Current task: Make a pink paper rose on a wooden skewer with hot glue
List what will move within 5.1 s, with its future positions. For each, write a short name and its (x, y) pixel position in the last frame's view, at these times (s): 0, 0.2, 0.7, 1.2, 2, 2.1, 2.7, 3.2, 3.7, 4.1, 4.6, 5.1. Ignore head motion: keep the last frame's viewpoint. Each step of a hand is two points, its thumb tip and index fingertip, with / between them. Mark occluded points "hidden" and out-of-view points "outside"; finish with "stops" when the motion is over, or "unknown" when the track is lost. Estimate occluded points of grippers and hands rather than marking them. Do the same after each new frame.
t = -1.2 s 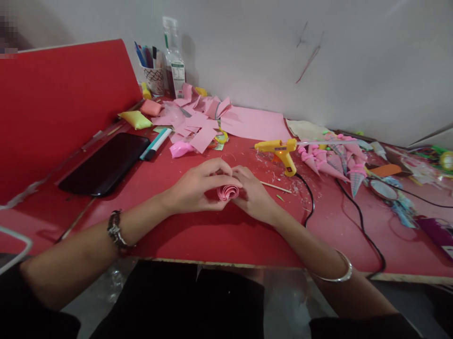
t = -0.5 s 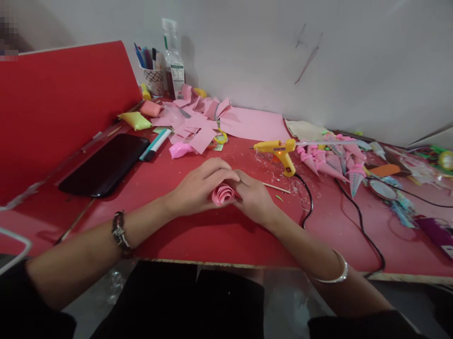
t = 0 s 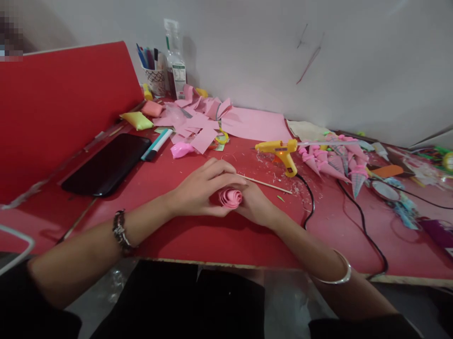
rolled pink paper cone: (231, 198) (235, 200) (233, 195) (229, 194) (230, 188) (227, 184) (222, 169) (228, 163) (214, 170) (204, 173) (201, 184) (200, 185)
left hand: (230, 200)/(244, 188) (236, 200)/(243, 186) (229, 199)/(248, 186) (235, 198)/(246, 183) (236, 206)/(243, 188) (235, 199)/(242, 187) (228, 175)/(227, 175) (232, 185)/(233, 179) (228, 188)/(227, 186) (232, 191)/(217, 190) (230, 214)/(222, 213) (228, 212)/(231, 212)
right hand: (222, 201)/(215, 193) (223, 197)/(215, 185) (221, 200)/(215, 185) (222, 199)/(222, 189) (220, 199)/(217, 192) (219, 197)/(215, 192) (220, 196)/(216, 200) (223, 194)/(223, 197) (222, 194)/(219, 201) (221, 197)/(219, 202) (225, 204)/(226, 214) (225, 207)/(229, 214)

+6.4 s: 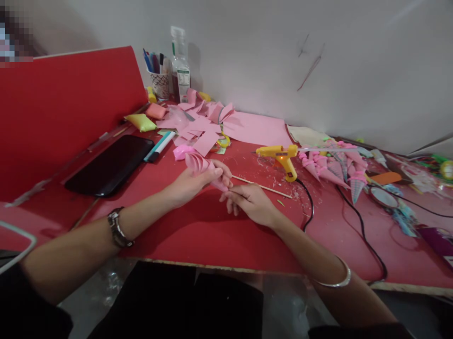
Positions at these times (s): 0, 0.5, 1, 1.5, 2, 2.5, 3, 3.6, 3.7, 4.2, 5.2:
rolled pink paper cone: (203, 170) (204, 171) (204, 171) (204, 170) (226, 155) (234, 167) (227, 172) stops
plastic bag of bright pink clay: (184, 151) (184, 151) (184, 151) (184, 151) (184, 151) (190, 152) (209, 157) (218, 179) (219, 180) (220, 189) (220, 187)
left hand: (228, 171)/(228, 180) (229, 178)/(219, 181) (227, 179)/(216, 183) (225, 176)/(216, 179) (212, 158)/(217, 152) (195, 160)/(190, 141) (212, 165)/(205, 156) (222, 187)/(215, 193) (222, 189)/(214, 196) (215, 198)/(210, 201) (220, 196)/(215, 206)
right hand: (225, 194)/(221, 206) (223, 196)/(219, 207) (222, 197)/(220, 210) (223, 195)/(216, 206) (233, 183)/(227, 194) (236, 181)/(241, 200) (240, 178)/(235, 172) (239, 182)/(226, 181) (239, 184)/(223, 183) (232, 190)/(222, 190) (232, 191)/(230, 199)

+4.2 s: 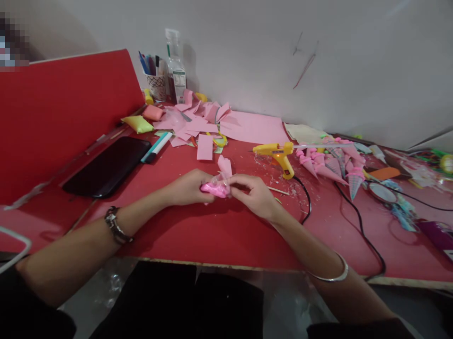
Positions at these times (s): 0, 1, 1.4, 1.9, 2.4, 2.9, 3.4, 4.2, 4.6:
plastic bag of bright pink clay: (215, 187) (215, 185) (199, 151) (181, 153) stops
small lump of pink clay: hidden (228, 189) (242, 159) (235, 173) (221, 189) (245, 173) (233, 173) (239, 176) (235, 176)
left hand: (212, 196)/(206, 199) (216, 194)/(211, 204) (197, 163)/(199, 163) (216, 171)/(219, 147) (228, 189)/(211, 199) (214, 165)/(220, 165) (208, 158)/(217, 155) (203, 154)/(206, 165) (213, 162)/(206, 174)
right hand: (228, 188)/(219, 188) (227, 189)/(225, 197) (246, 169)/(244, 165) (230, 180)/(233, 177) (221, 192)/(219, 195) (244, 178)/(234, 173) (236, 173)/(221, 170) (236, 170)/(233, 185) (232, 175)/(235, 176)

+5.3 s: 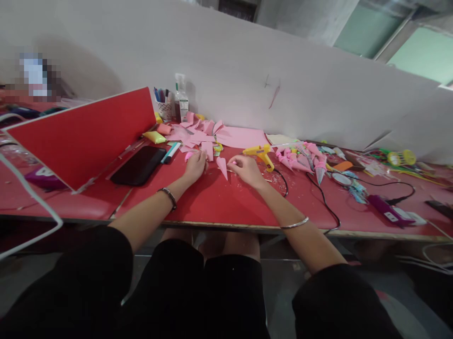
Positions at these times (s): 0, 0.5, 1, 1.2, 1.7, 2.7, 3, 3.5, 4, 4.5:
small lump of pink clay: (231, 165) (224, 156) (223, 157) (223, 158) (223, 160) (220, 157) (218, 158) (214, 161) (210, 163) (209, 161)
left hand: (206, 153)/(210, 161) (209, 154)/(212, 153) (210, 135)/(229, 134) (198, 135)/(228, 137) (219, 154)/(225, 151) (220, 156)/(221, 158) (202, 147)/(201, 158) (208, 151)/(218, 137) (202, 146)/(216, 142) unknown
right hand: (229, 166)/(227, 168) (225, 157)/(217, 150) (203, 154)/(201, 138) (204, 154)/(206, 136) (217, 161)/(211, 144) (220, 159)/(215, 160) (249, 140)/(241, 138) (200, 176)/(196, 155) (202, 174)/(207, 150) (208, 163)/(204, 148)

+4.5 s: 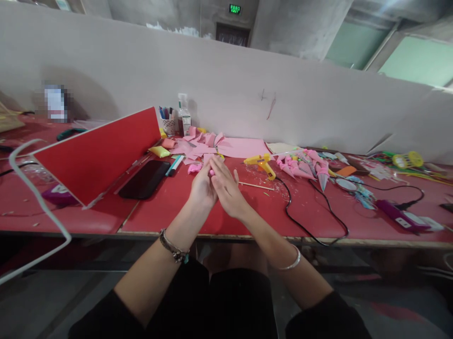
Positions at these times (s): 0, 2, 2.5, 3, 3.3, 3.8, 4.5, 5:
right hand: (210, 175)/(206, 160) (194, 190)/(191, 164) (193, 194)/(192, 163) (194, 191)/(197, 161) (197, 201)/(200, 170) (195, 206)/(198, 172) (193, 193)/(196, 164) (188, 206)/(193, 172)

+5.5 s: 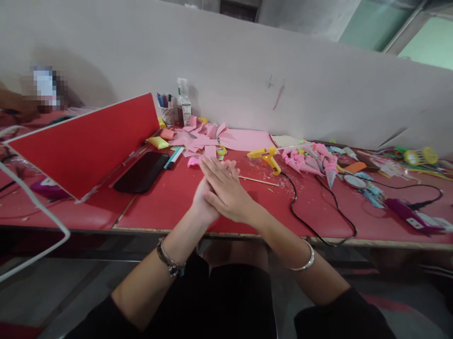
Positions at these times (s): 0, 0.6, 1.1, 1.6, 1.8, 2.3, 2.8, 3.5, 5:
rolled pink paper cone: hidden hidden hidden hidden hidden (227, 170) (227, 170) (226, 168) (219, 165)
small lump of pink clay: hidden hidden hidden hidden hidden (214, 173) (222, 162) hidden (234, 154)
left hand: (213, 168)/(224, 155) (215, 173)/(226, 161) (214, 171)/(222, 157) (217, 176)/(219, 173) (213, 172)/(218, 169) (218, 163)/(221, 162) (218, 163)/(222, 160) (213, 160)/(213, 160) (222, 175)/(219, 175)
right hand: (199, 189)/(198, 161) (204, 184)/(202, 158) (195, 190)/(195, 159) (207, 184)/(207, 164) (211, 182)/(207, 169) (216, 168)/(213, 169) (221, 160)/(218, 162) (227, 168)/(223, 164) (234, 157)/(232, 152)

